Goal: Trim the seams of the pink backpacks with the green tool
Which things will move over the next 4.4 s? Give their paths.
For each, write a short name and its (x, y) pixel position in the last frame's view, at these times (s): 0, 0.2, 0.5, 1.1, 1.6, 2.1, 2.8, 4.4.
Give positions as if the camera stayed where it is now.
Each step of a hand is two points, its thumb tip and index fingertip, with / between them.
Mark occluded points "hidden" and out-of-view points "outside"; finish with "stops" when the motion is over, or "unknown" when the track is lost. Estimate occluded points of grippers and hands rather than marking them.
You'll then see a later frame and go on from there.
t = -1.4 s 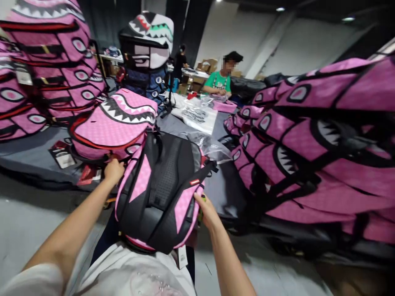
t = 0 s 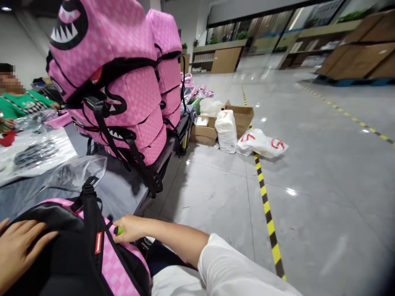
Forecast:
pink shark backpack: (77, 251) outside outside outside outside outside outside outside
green trimming tool: (117, 230) (124, 214) (85, 231) (95, 219) (95, 221) (92, 222) (95, 217) (79, 253)
right hand: (112, 247)/(110, 243) (116, 221)/(114, 219) (77, 207)/(72, 222) (82, 229)/(92, 230) (79, 234)/(90, 232) (77, 234)/(89, 231) (78, 231)/(89, 232) (82, 265)/(51, 278)

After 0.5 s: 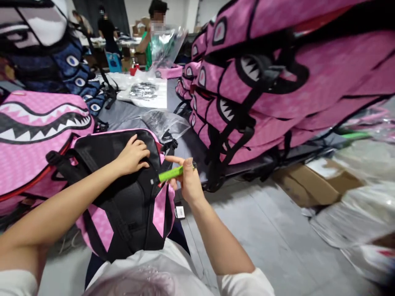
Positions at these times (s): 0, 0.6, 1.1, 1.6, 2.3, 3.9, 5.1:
pink shark backpack: (127, 196) (119, 183) (117, 182) (117, 180) (120, 183) (138, 216) (137, 216)
green trimming tool: (175, 173) (174, 167) (172, 168) (169, 166) (172, 165) (162, 182) (135, 197)
left hand: (149, 163)/(148, 158) (150, 172)/(152, 171) (151, 172)/(152, 172) (152, 172)/(152, 172) (150, 171)/(152, 171) (123, 181)/(120, 172) (125, 184)/(126, 146)
right hand: (188, 153)/(165, 157) (163, 165)/(166, 171) (159, 166)/(162, 171) (158, 165)/(162, 169) (159, 164)/(161, 169) (159, 190)/(146, 181) (126, 200)/(122, 186)

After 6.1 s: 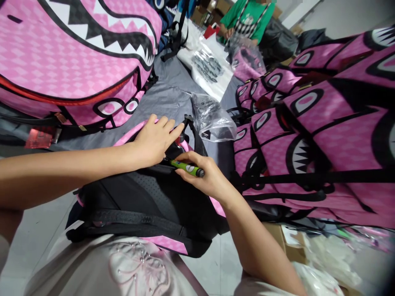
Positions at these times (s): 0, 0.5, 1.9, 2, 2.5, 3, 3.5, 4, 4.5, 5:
pink shark backpack: (151, 191) (153, 188) (147, 187) (147, 188) (148, 188) (144, 189) (148, 188) (152, 192) (158, 200) (159, 198)
green trimming tool: (188, 169) (189, 171) (175, 172) (177, 175) (180, 174) (184, 169) (184, 170) (183, 172) (165, 178) (160, 169)
left hand: (165, 152)/(182, 125) (166, 150)/(181, 124) (165, 147)/(180, 127) (166, 145)/(180, 127) (165, 145)/(179, 126) (165, 146)/(179, 126) (164, 147)/(178, 127) (152, 153)/(174, 124) (134, 154)/(161, 121) (134, 149)/(147, 114)
right hand: (177, 171)/(173, 163) (178, 170)/(166, 166) (167, 167)/(167, 167) (168, 166)/(167, 168) (171, 163)/(170, 169) (173, 170)/(168, 163) (172, 168)/(167, 162) (172, 168)/(168, 165) (156, 176)/(152, 171) (151, 168)/(148, 162)

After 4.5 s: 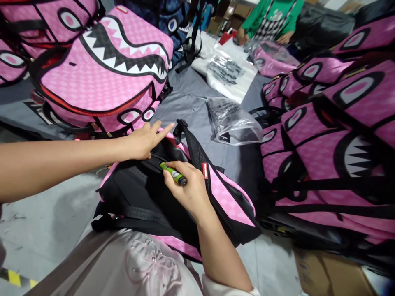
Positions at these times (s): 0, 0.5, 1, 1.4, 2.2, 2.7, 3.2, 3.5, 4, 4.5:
pink shark backpack: (170, 197) (170, 195) (166, 197) (164, 193) (161, 192) (160, 188) (161, 188) (155, 191) (168, 183) (168, 184)
green trimming tool: (174, 174) (170, 167) (165, 163) (160, 159) (165, 160) (160, 159) (163, 160) (200, 152) hidden hidden
left hand: (148, 154)/(172, 124) (148, 150)/(160, 118) (147, 148)/(158, 121) (147, 148)/(158, 121) (146, 147)/(158, 122) (147, 147)/(158, 122) (147, 146)/(157, 122) (148, 145)/(156, 120) stops
right hand: (165, 171)/(162, 167) (161, 165)/(159, 159) (156, 161)/(152, 155) (152, 158)/(150, 155) (155, 153)/(156, 155) (153, 155)/(152, 154) (154, 154)/(153, 154) (194, 141)/(188, 140) (223, 141)/(226, 136) (216, 140)/(218, 139)

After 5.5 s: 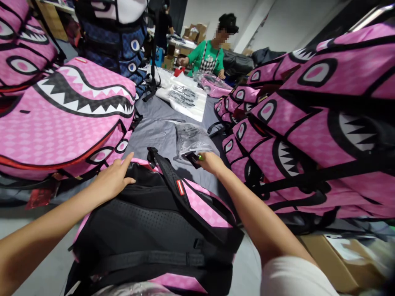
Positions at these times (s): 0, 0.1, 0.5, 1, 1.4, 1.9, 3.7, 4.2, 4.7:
pink shark backpack: (154, 230) (153, 231) (147, 247) (147, 247) (149, 238) (149, 238) hidden (159, 137) (169, 138)
green trimming tool: (199, 157) (200, 157) (172, 185) (155, 184) (152, 177) (141, 186) (285, 185) (220, 173) (217, 160)
small dark card: (193, 160) (189, 155) (144, 182) (127, 180) hidden hidden hidden hidden hidden
left hand: (130, 178)/(130, 155) (131, 178)/(132, 154) (149, 193)/(145, 174) (133, 187)/(124, 179) (121, 193)/(109, 166) (120, 194)/(111, 171) unknown
right hand: (196, 162)/(196, 159) (196, 159)/(191, 156) (161, 176)/(148, 167) (138, 186)/(137, 188) (149, 180)/(145, 180) (146, 185)/(140, 188) (251, 183)/(223, 155) (218, 174)/(224, 162) (219, 164)/(216, 161)

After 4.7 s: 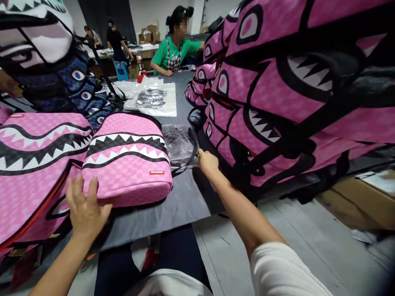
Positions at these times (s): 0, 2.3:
green trimming tool: (199, 154) (151, 201)
clear plastic bag of cards: (179, 145) (152, 178)
left hand: (112, 195)/(98, 179) (128, 205)/(111, 190)
right hand: (202, 157)/(199, 154) (140, 194)/(145, 188)

